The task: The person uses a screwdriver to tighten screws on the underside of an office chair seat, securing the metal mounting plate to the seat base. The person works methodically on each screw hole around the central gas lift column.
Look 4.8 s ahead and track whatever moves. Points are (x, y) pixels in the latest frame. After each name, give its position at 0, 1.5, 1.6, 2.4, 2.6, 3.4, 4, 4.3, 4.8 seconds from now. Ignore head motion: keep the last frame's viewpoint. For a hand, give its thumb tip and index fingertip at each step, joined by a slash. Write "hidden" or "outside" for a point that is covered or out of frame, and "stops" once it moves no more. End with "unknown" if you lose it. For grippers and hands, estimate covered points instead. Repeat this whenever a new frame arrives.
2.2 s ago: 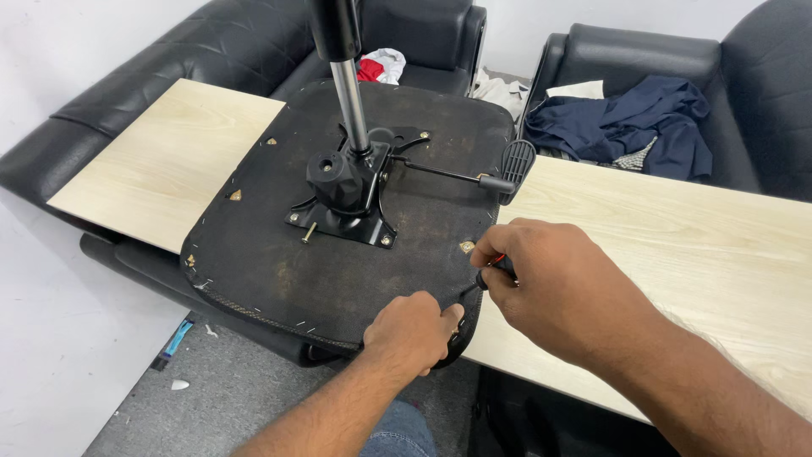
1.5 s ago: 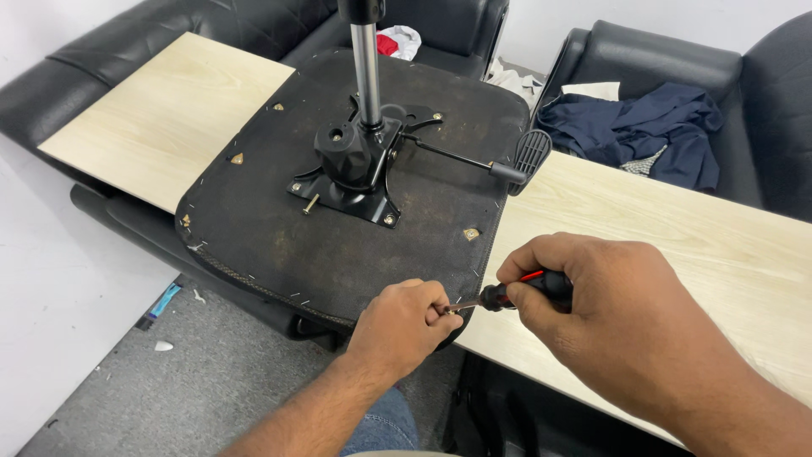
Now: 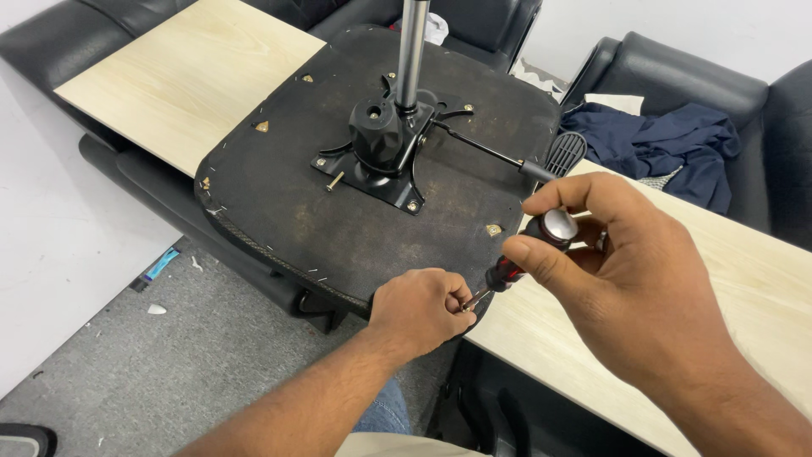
red and black screwdriver: (514, 264) (518, 267) (516, 266) (506, 268) (506, 266) (494, 265) (512, 279) (516, 275) (561, 225)
long brass screw: (459, 310) (461, 311) (460, 311) (453, 298) (442, 287) (350, 196) stops
left hand: (468, 319)/(461, 317) (465, 329)/(456, 320) (465, 328)/(455, 320) (468, 315)/(453, 318) (456, 300)/(448, 302) (341, 240)/(329, 207) (332, 237)/(325, 212) (405, 269)/(414, 262) (483, 264)/(486, 242)
right hand: (526, 256)/(538, 224) (498, 247)/(504, 212) (516, 244)/(505, 223) (459, 260)/(474, 247) (494, 227)/(503, 249) (460, 262)/(462, 273) (485, 273)/(475, 287) (493, 261)/(497, 273) (574, 198)/(565, 215)

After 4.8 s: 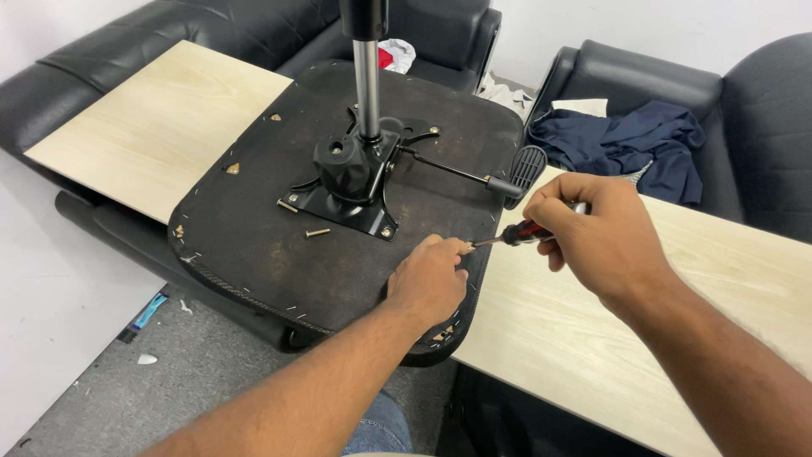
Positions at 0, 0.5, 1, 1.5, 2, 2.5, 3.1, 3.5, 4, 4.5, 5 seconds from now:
red and black screwdriver: (525, 232) (517, 221) (499, 197) (493, 203) (523, 190) (534, 186) (531, 188) (534, 171) (548, 181) (547, 175) (553, 174)
long brass screw: hidden (468, 246) (469, 246) (465, 248) (471, 244) (474, 233) (483, 230) (488, 230) (493, 229) hidden hidden
left hand: (460, 276)/(463, 254) (458, 250)/(463, 247) (460, 256)/(461, 248) (460, 253)/(462, 247) (458, 250)/(462, 242) (476, 239)/(475, 232) (483, 237)/(478, 232) (485, 233)/(483, 230) (488, 233)/(483, 234) stops
right hand: (534, 205)/(528, 222) (523, 197)/(523, 217) (490, 175)/(503, 177) (503, 193)/(515, 199) (548, 194)/(518, 177) (538, 181)/(543, 191) (558, 180)/(515, 188) (553, 162)/(567, 160) (595, 169)/(560, 163) (549, 167)/(557, 171) (577, 187)/(541, 174)

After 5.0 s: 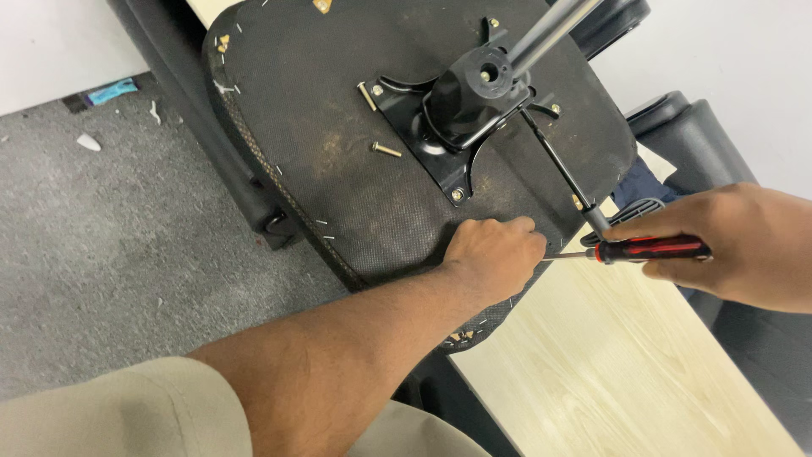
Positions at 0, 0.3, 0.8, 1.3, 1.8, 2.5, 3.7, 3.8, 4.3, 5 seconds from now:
red and black screwdriver: (625, 251) (610, 262) (614, 247) (624, 263) (622, 255) (615, 261) (599, 278) (598, 279) (589, 282) (595, 290)
left hand: (526, 262)/(518, 256) (524, 258)/(515, 254) (522, 266)/(512, 248) (528, 248)/(514, 245) (525, 256)/(515, 250) (537, 279)/(524, 259) (531, 262)/(520, 256) (530, 263)/(519, 257) (518, 259)/(511, 255) (521, 255)/(511, 250)
right hand: (642, 281)/(611, 241) (629, 266)/(636, 276) (612, 267)/(569, 231) (652, 273)/(640, 266) (657, 275)/(645, 256) (658, 292)/(614, 262) (624, 298)/(610, 276) (621, 302)/(610, 281) (607, 310)/(589, 286) (613, 318)/(588, 278)

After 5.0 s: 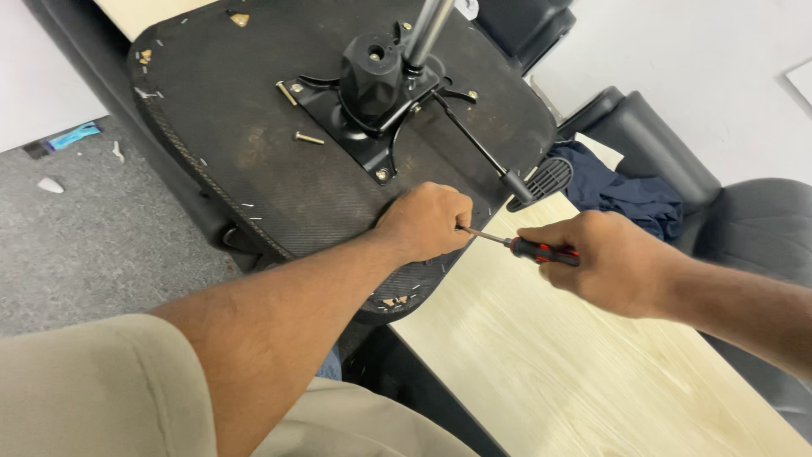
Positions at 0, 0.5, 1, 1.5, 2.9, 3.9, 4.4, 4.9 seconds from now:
red and black screwdriver: (529, 250) (522, 234) (516, 220) (523, 232) (512, 221) (526, 233) (521, 223) (506, 222)
right hand: (546, 272)/(524, 242) (532, 227)/(548, 238) (548, 235)/(521, 216) (542, 243)/(537, 242) (580, 231)/(514, 210) (545, 247)/(529, 228) (524, 227)/(519, 217) (508, 253)/(507, 213)

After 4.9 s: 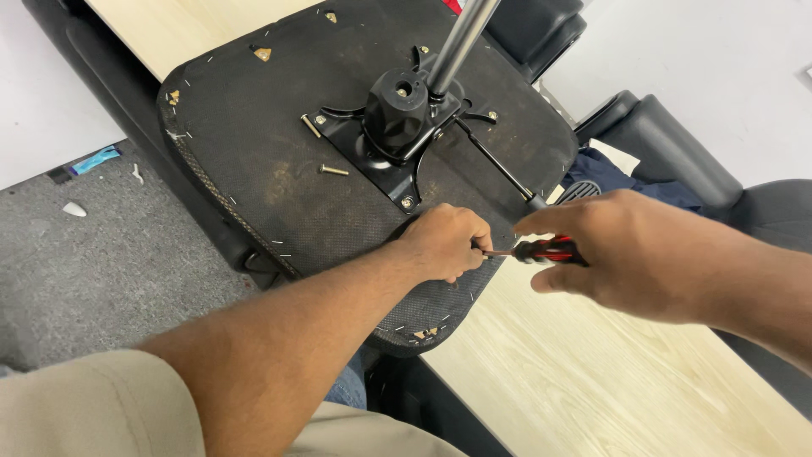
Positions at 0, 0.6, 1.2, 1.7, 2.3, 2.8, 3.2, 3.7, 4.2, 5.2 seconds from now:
red and black screwdriver: (538, 251) (544, 239) (532, 248) (519, 258) (526, 282) (523, 257) (539, 242) (560, 223) (581, 203) (583, 217)
left hand: (478, 257)/(483, 258) (480, 262)/(484, 257) (477, 268)/(485, 264) (476, 263)/(479, 267) (471, 258)/(477, 261) (474, 252)/(467, 254) (471, 264)/(467, 251) (464, 261)/(458, 244) (460, 258)/(447, 250) (465, 261)/(448, 260)
right hand: (543, 285)/(537, 240) (564, 258)/(543, 237) (547, 271)/(533, 252) (507, 277)/(521, 273) (519, 298)/(520, 280) (508, 264)/(523, 268) (546, 265)/(551, 239) (560, 245)/(556, 240) (555, 231)/(532, 190) (556, 213)/(574, 205)

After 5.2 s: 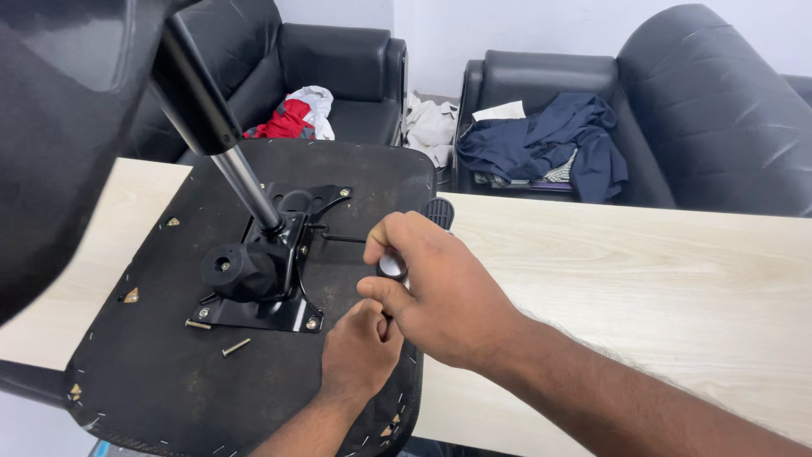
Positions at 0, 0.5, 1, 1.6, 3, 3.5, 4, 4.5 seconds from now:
red and black screwdriver: (391, 270) (398, 263) (405, 255) (392, 260) hidden (405, 235) hidden hidden
left hand: (398, 321)/(381, 334) (410, 316)/(389, 302) (410, 312)/(387, 306) (414, 296)/(396, 292) (410, 293)/(389, 300) (410, 294)/(388, 314) stops
right hand: (362, 288)/(379, 265) (370, 271)/(368, 254) (396, 272)/(391, 244) (395, 267)/(367, 254) (378, 245)/(389, 254) (417, 251)/(397, 243) (402, 245)/(390, 232) (412, 242)/(409, 251)

